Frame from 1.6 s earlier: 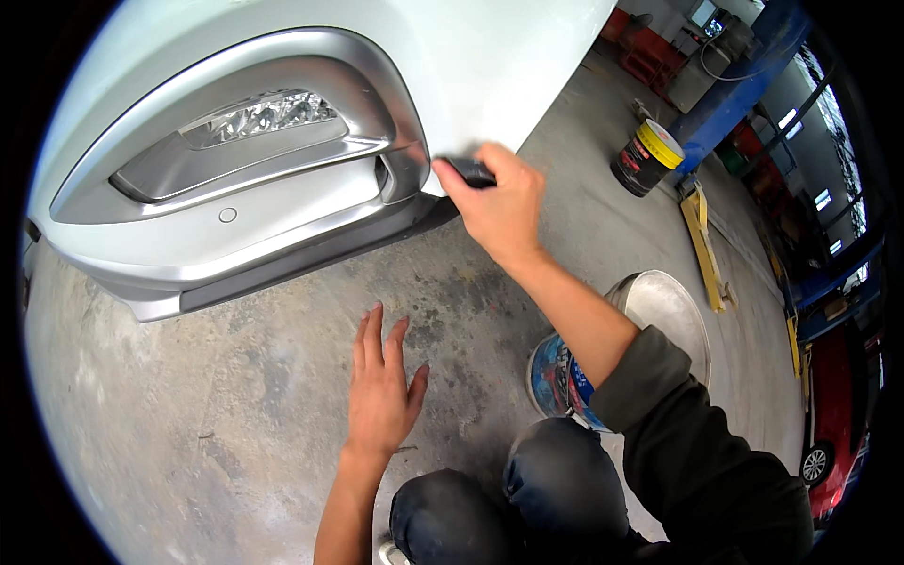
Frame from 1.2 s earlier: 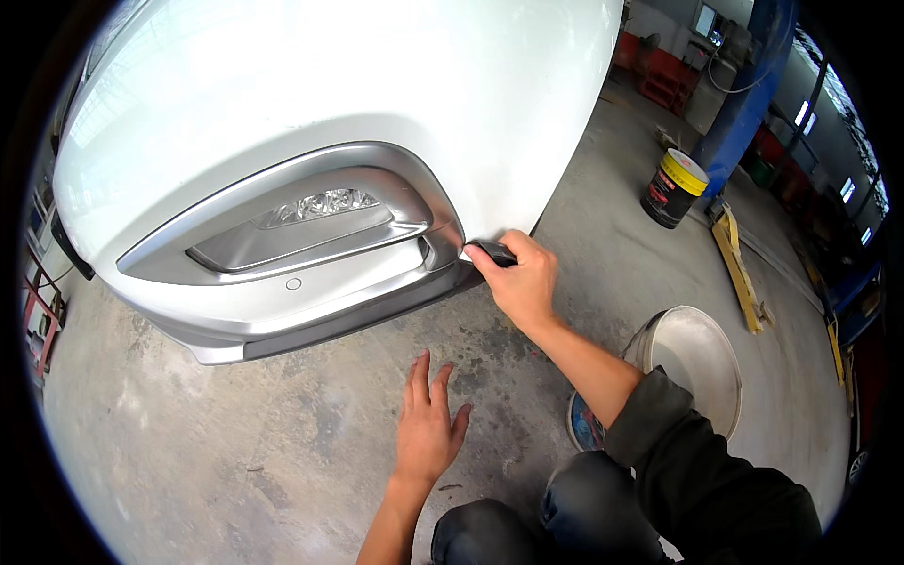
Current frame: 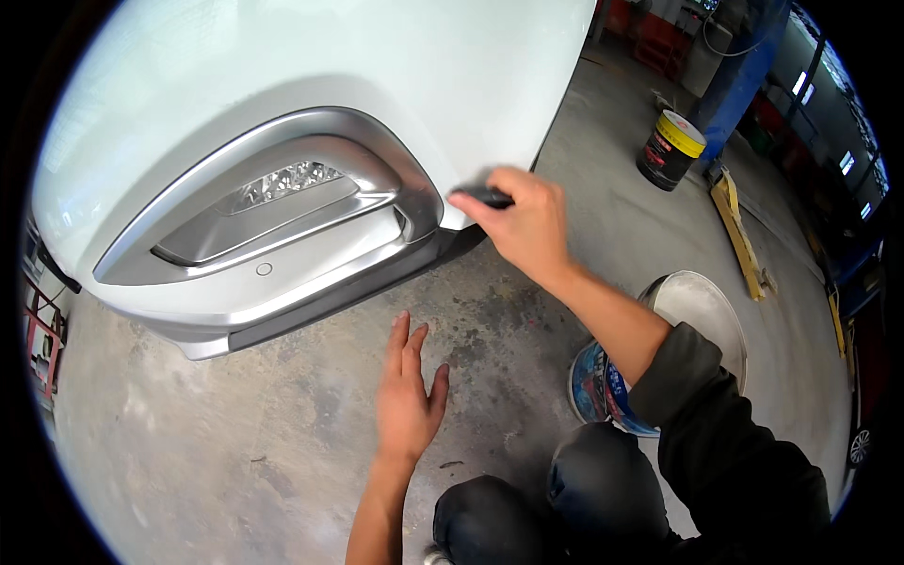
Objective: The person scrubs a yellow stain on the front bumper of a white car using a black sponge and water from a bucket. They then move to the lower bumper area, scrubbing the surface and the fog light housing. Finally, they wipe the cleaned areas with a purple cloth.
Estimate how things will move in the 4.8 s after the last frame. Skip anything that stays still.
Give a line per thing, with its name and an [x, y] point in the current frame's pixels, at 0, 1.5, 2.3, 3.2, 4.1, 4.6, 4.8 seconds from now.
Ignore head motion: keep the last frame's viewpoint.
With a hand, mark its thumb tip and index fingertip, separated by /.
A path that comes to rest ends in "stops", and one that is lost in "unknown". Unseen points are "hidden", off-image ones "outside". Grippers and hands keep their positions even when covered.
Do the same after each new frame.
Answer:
black sandpaper sheet: [483, 196] [490, 173] [475, 181] [479, 197] [499, 310] [476, 232] [434, 200]
left hand: [447, 367]/[430, 325] [436, 381]/[424, 335] [449, 377]/[438, 332] [436, 390]/[424, 346] [497, 342]/[490, 336] [440, 406]/[428, 382] [435, 415]/[424, 389]
right hand: [459, 202]/[495, 201] [469, 200]/[502, 186] [439, 195]/[487, 186] [445, 216]/[489, 215] [519, 336]/[512, 321] [482, 230]/[450, 211] [448, 215]/[421, 173]

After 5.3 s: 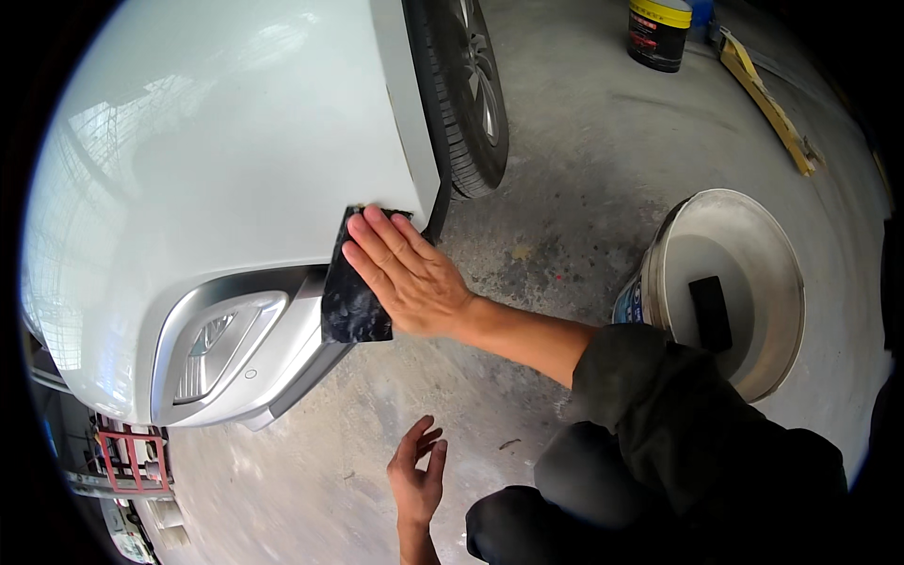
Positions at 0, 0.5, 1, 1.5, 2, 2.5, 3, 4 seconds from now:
black sandpaper sheet: [360, 278] [334, 227] [306, 190] [341, 282] [274, 207] [353, 264] [377, 204] [392, 238]
left hand: [437, 444]/[425, 421] [410, 474]/[397, 450] [413, 469]/[400, 443] [417, 475]/[402, 449] [416, 482]/[401, 459] [429, 476]/[413, 451] [433, 473]/[420, 448] [427, 462]/[413, 432]
right hand: [377, 273]/[338, 233] [374, 233]/[340, 163] [359, 217]/[327, 133] [351, 269]/[316, 218] [314, 248]/[296, 161] [367, 262]/[348, 199] [328, 246]/[389, 131] [376, 289]/[420, 210]

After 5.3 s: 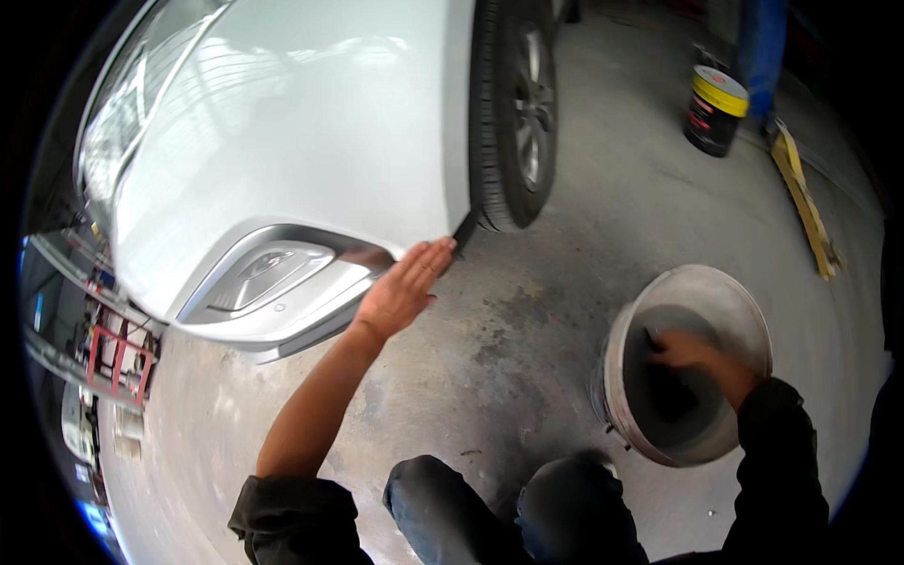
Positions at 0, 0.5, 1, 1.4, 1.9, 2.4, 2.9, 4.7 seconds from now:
purple cloth: hidden hidden hidden [723, 313] [746, 296] [701, 335] [674, 303] [340, 20]
left hand: [432, 294]/[446, 249] [387, 224]/[351, 171] [525, 315]/[516, 280] [656, 352]/[658, 304] [680, 321]/[678, 323] [686, 316]/[688, 286] [675, 317]/[658, 287] [263, 121]/[213, 72]
right hand: [648, 362]/[654, 359] [664, 373]/[670, 366] [659, 373]/[663, 365] [742, 261]/[736, 265] [787, 217]/[780, 224] [721, 298]/[680, 304] [689, 274]/[681, 276] outside

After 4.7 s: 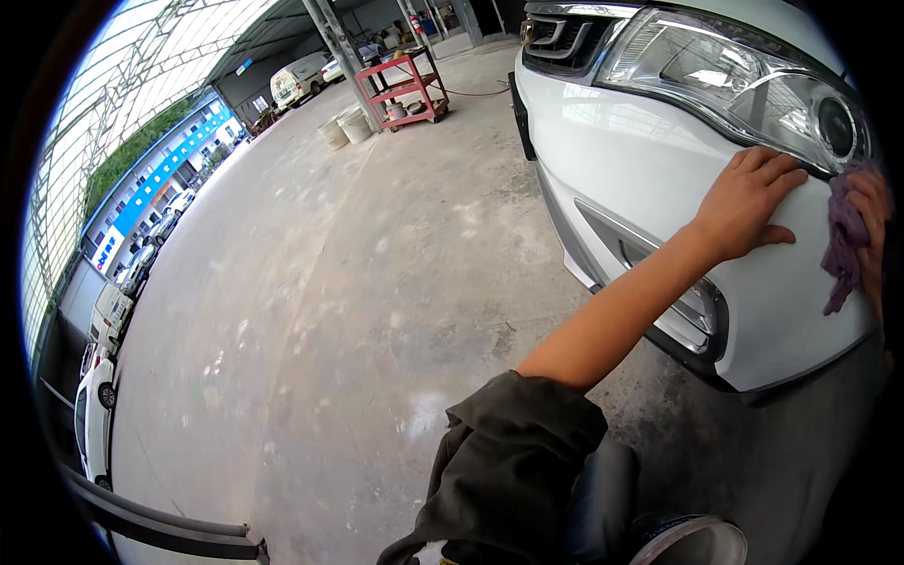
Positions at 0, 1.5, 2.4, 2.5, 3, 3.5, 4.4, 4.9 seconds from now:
purple cloth: [847, 233] [733, 188] [877, 213] hidden [881, 272] [773, 360] [709, 345] [782, 483]
left hand: [786, 245]/[801, 178] [584, 403]/[589, 389] [680, 298]/[699, 281] [724, 242]/[750, 215] [766, 204]/[779, 150] [770, 199]/[784, 147] [766, 196]/[779, 142] [774, 223]/[790, 169]
right hand: [861, 219]/[857, 193] [732, 169]/[724, 131] [851, 207]/[868, 161] unknown

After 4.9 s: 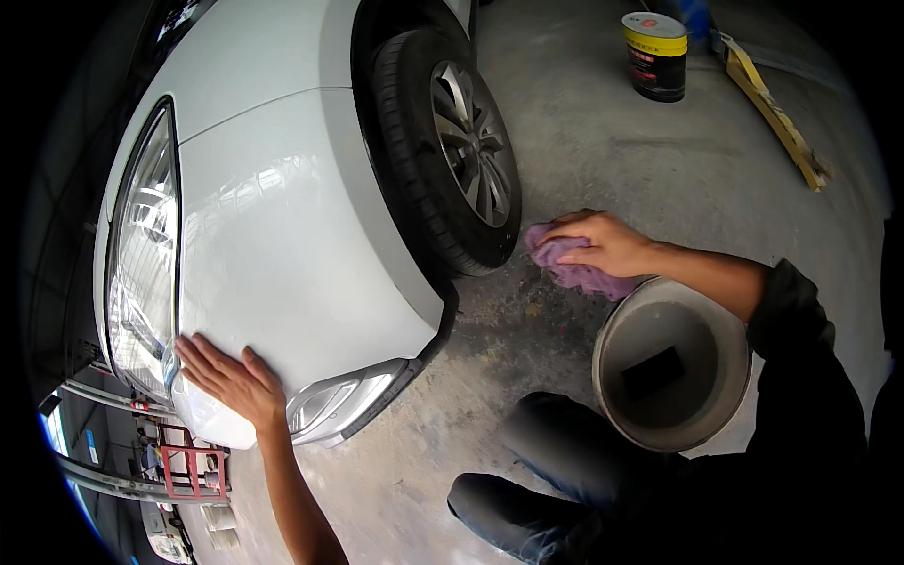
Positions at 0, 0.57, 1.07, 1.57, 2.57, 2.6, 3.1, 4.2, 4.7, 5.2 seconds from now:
purple cloth: [576, 263] [645, 325] [676, 356] [293, 117] [243, 410] [248, 406] [419, 318] [391, 383] [396, 357] [359, 423]
left hand: [241, 349]/[192, 334] [429, 312]/[426, 276] [420, 359]/[432, 331] [243, 362]/[197, 351] [477, 429]/[460, 421] [479, 429]/[462, 421] [476, 444]/[461, 435] [401, 368]/[378, 364] [396, 356]/[389, 353] [336, 428]/[341, 427]
right hand: [561, 263]/[543, 243] [648, 362]/[646, 340] [657, 360]/[654, 344] [241, 118]/[280, 92] [270, 413]/[256, 415] [277, 409]/[262, 412] [447, 336]/[430, 339] [193, 329]/[178, 322] [185, 343]/[165, 320] [178, 305]/[165, 303]

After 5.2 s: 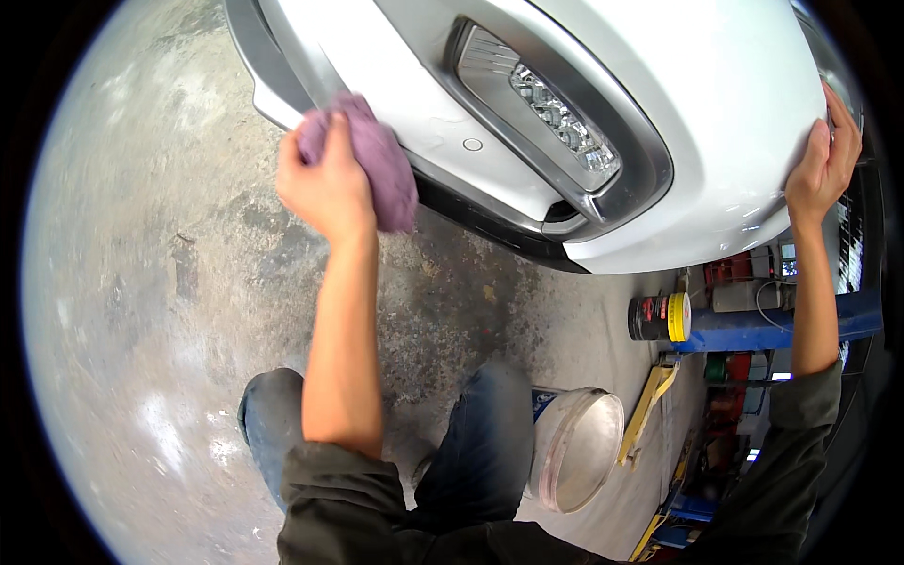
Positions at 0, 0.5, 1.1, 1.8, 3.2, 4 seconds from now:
purple cloth: [364, 160] [386, 157] [409, 190] [427, 192] [475, 204] [478, 203]
left hand: [336, 114]/[325, 119] [356, 116]/[341, 117] [431, 178]/[407, 161] [442, 176]/[393, 176] [473, 146]/[463, 162] [487, 157]/[465, 165]

